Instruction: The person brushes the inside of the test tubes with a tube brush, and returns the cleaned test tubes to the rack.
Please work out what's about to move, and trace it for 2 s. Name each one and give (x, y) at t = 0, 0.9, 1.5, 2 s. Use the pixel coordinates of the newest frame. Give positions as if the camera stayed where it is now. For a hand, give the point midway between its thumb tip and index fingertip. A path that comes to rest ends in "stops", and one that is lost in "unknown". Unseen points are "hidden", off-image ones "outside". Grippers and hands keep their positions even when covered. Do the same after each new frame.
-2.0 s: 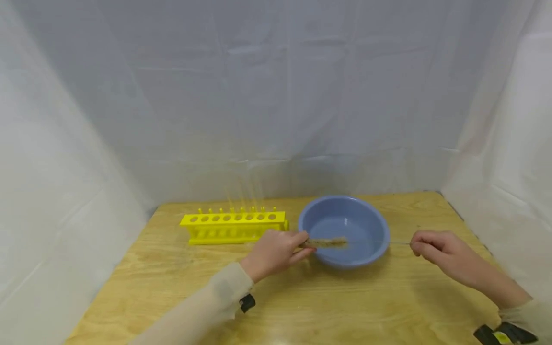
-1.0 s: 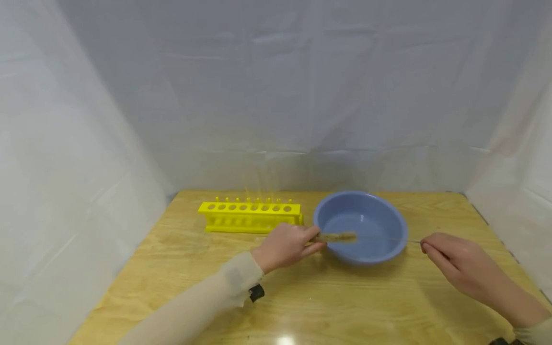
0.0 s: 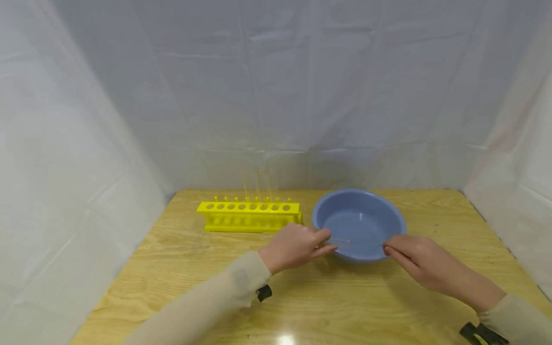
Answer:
wire tube brush with brown bristles: (329, 240) (317, 238) (318, 240) hidden
right hand: (375, 251) (355, 242) (361, 242) unknown

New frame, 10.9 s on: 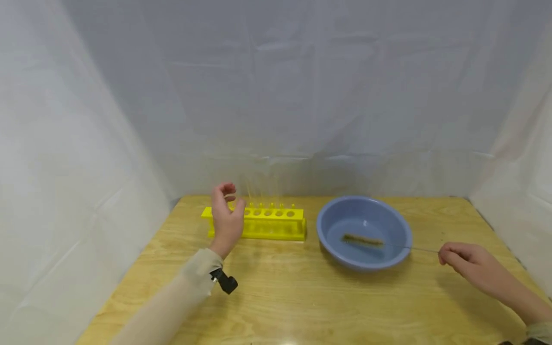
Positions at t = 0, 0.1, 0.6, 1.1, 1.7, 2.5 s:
clear glass test tube: (252, 200) (252, 200) (252, 200) (253, 199) (248, 191) (247, 188)
left hand: (232, 191) (238, 190) (248, 188) (253, 193) (245, 182) (245, 177)

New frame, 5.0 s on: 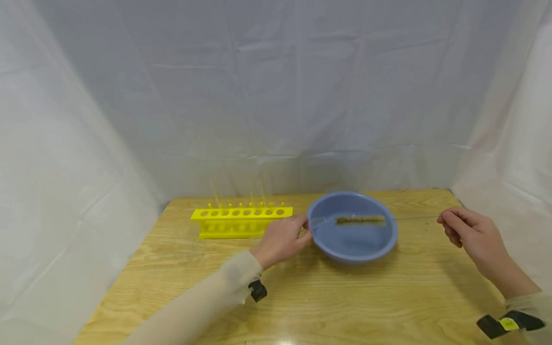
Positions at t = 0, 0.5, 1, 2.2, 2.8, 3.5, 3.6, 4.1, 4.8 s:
wire tube brush with brown bristles: (388, 219) (387, 219) (387, 220) (365, 226) (348, 228) (325, 233) (325, 233) (326, 233) (328, 240)
clear glass test tube: (291, 228) (294, 229) (296, 229) (306, 233) (307, 233) (315, 235) (314, 235) (314, 235) (316, 239)
left hand: (303, 229) (304, 229) (308, 230) (315, 234) (316, 234) (328, 235) (328, 235) (327, 236) (329, 242)
right hand: (426, 216) (429, 216) (428, 217) (401, 218) (385, 221) (353, 228) (352, 228) (356, 228) (363, 238)

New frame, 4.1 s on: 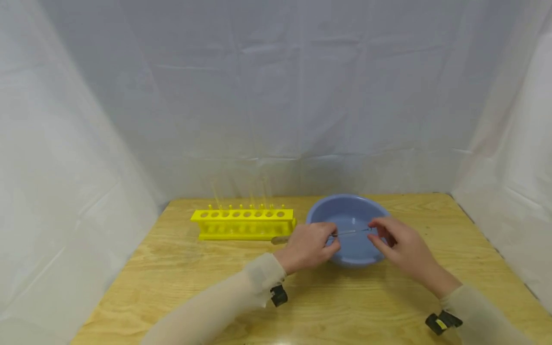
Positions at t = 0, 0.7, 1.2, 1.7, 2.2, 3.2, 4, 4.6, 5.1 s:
right hand: (356, 230) (362, 241) (363, 245) (369, 241) (360, 238) (363, 247) (368, 238) (360, 235) (363, 238)

